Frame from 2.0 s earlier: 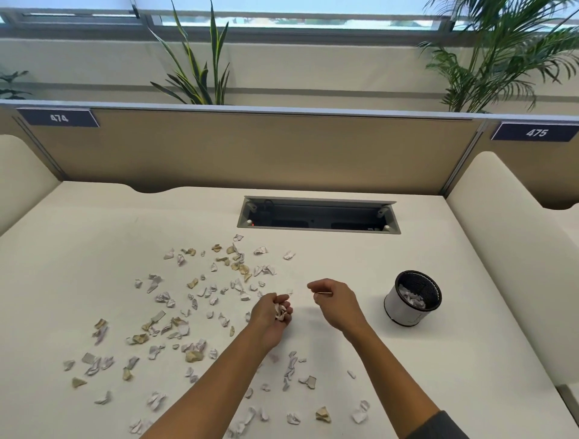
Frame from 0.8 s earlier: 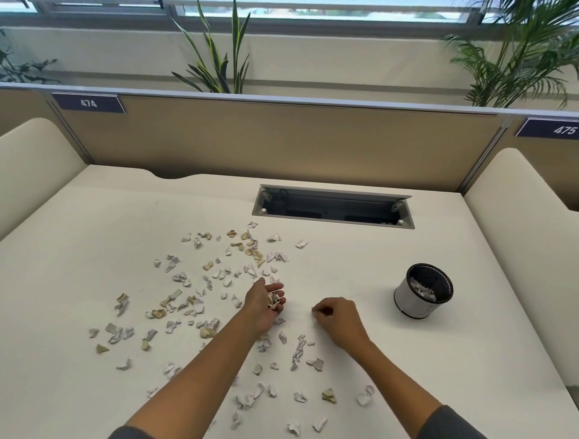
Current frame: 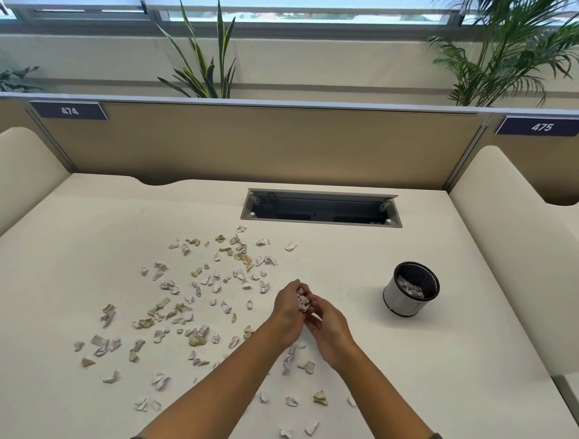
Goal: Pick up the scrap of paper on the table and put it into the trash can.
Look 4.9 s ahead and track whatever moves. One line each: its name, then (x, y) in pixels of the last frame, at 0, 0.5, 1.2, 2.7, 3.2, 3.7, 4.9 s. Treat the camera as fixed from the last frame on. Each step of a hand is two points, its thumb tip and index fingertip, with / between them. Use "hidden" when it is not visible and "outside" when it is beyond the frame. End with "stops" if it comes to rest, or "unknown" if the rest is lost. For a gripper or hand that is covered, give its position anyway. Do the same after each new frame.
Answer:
handful of paper scraps: (303, 301) (340, 300) (428, 268) hidden hidden hidden hidden
handful of white and tan paper scraps: (320, 398) (320, 398) (320, 398) (320, 398) (314, 395) (305, 396) (353, 372)
left hand: (301, 284)/(310, 294) (332, 274)/(345, 281) (307, 317)/(308, 292) (311, 365)/(302, 337) (286, 372)/(292, 364) (282, 362)/(289, 364) (296, 341)/(305, 331)
right hand: (314, 302)/(303, 300) (336, 285)/(332, 275) (433, 253)/(419, 242) (352, 368)/(353, 362) (279, 420)/(300, 381) (300, 398)/(296, 395) (351, 353)/(347, 343)

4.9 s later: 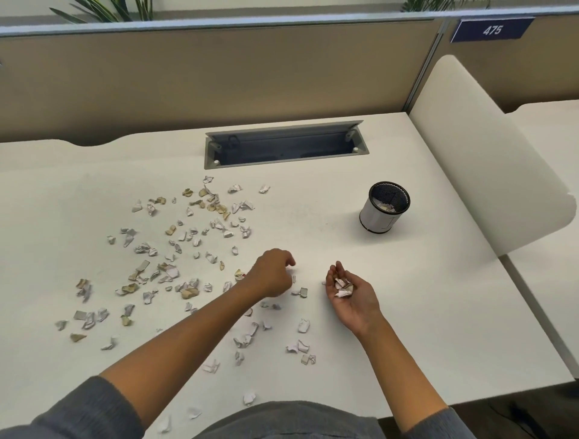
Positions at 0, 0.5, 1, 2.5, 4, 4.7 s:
handful of white and tan paper scraps: (343, 287) (356, 282) (364, 286) (356, 276) hidden hidden
left hand: (288, 273)/(294, 262) (326, 300)/(321, 276) (332, 289)/(332, 287) (321, 293)/(329, 291) (301, 273)/(302, 254) (286, 277)/(291, 257)
right hand: (339, 272)/(335, 264) (354, 268)/(349, 261) (361, 270)/(355, 264) (356, 264)/(348, 258) (415, 168)/(393, 169) (381, 185)/(371, 173)

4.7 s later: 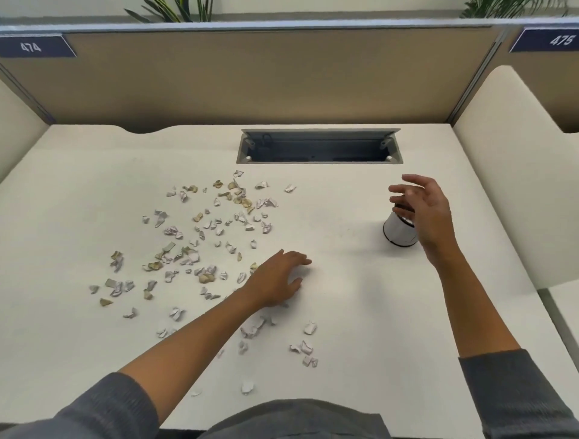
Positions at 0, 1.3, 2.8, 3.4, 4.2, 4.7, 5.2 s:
handful of white paper scraps: (305, 349) (299, 344) (322, 302) (301, 301) (317, 282) (316, 287) (314, 292)
left hand: (298, 277)/(307, 258) (258, 371)/(264, 372) (251, 354)/(270, 306) (269, 300)/(276, 301) (273, 337)/(287, 304) (285, 331)/(292, 328) (292, 300)/(297, 298)
right hand: (407, 195)/(397, 182) (286, 353)/(288, 339) (319, 286)/(311, 280) (294, 284)/(286, 280) (317, 271)/(308, 263) (316, 277)/(308, 269) (312, 278)/(305, 272)

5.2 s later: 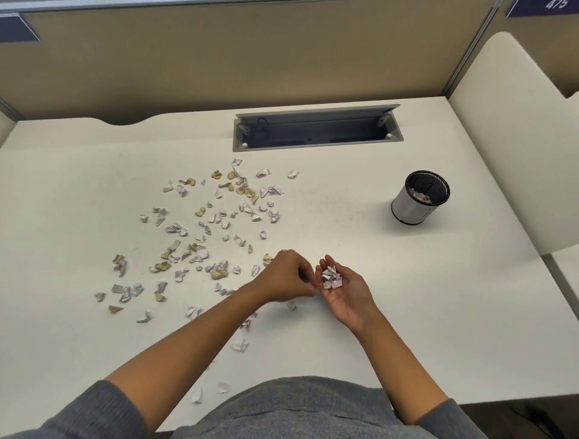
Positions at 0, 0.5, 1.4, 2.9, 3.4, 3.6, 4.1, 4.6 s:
handful of white paper scraps: (332, 278) (340, 266) (442, 175) hidden hidden hidden hidden hidden
handful of mixed paper scraps: hidden hidden hidden (248, 320) (248, 320) (247, 320) (230, 351) (238, 329)
left hand: (313, 288)/(318, 286) (312, 252)/(318, 251) (303, 278)/(310, 248) (235, 288)/(239, 284) (204, 351)/(192, 317) (207, 393)/(196, 330) (202, 379)/(200, 356) (203, 361)/(206, 360)
right hand: (330, 265)/(322, 259) (339, 256)/(332, 251) (446, 165)/(434, 160) (290, 309)/(286, 308) (255, 306)/(251, 305) (231, 342)/(235, 314) (220, 397)/(208, 358) (228, 338)/(228, 339)

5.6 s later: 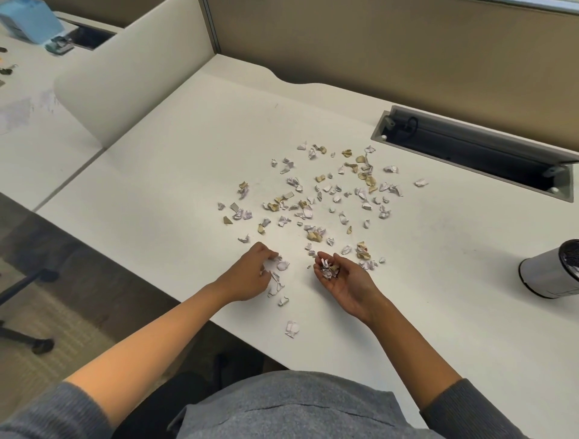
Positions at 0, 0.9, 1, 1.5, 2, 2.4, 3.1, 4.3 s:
handful of mixed paper scraps: (329, 269) (336, 269) (336, 269) (345, 274) (383, 269) (412, 274) outside hidden
small clump of white paper scraps: (276, 285) (295, 298) (295, 297) (318, 265) (391, 267) (420, 275) outside hidden
left hand: (269, 272)/(278, 258) (301, 322)/(298, 294) (301, 312)/(298, 296) (316, 273)/(318, 271) (401, 274)/(398, 270) (423, 245)/(428, 250) (384, 285)/(390, 245) (362, 259)/(369, 252)
right hand: (332, 256)/(316, 256) (338, 255)/(323, 257) (339, 255)/(324, 257) (345, 261)/(333, 261) (391, 261)/(375, 257) (427, 263)/(417, 254) outside (398, 261)/(404, 253)

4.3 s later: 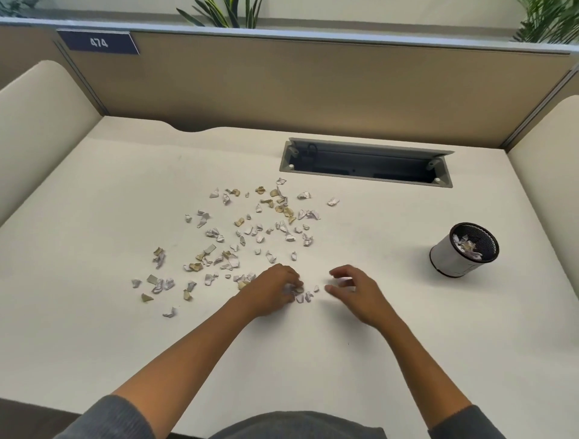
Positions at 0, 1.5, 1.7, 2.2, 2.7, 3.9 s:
bunch of tan and white paper scraps: (295, 289) (242, 252) (241, 249) (246, 254) (298, 261) (481, 242)
small bunch of white paper scraps: (308, 240) (308, 239) (303, 241) (302, 264) (346, 263) (479, 246)
left hand: (296, 295)/(301, 284) (250, 248)/(245, 246) (245, 250)/(247, 240) (253, 239)/(263, 243) (305, 248)/(310, 253) (474, 185)/(505, 204)
right hand: (327, 288)/(331, 278) (320, 240)/(312, 236) (301, 241)/(300, 242) (297, 264)/(295, 264) (349, 259)/(349, 256) (533, 214)/(503, 204)

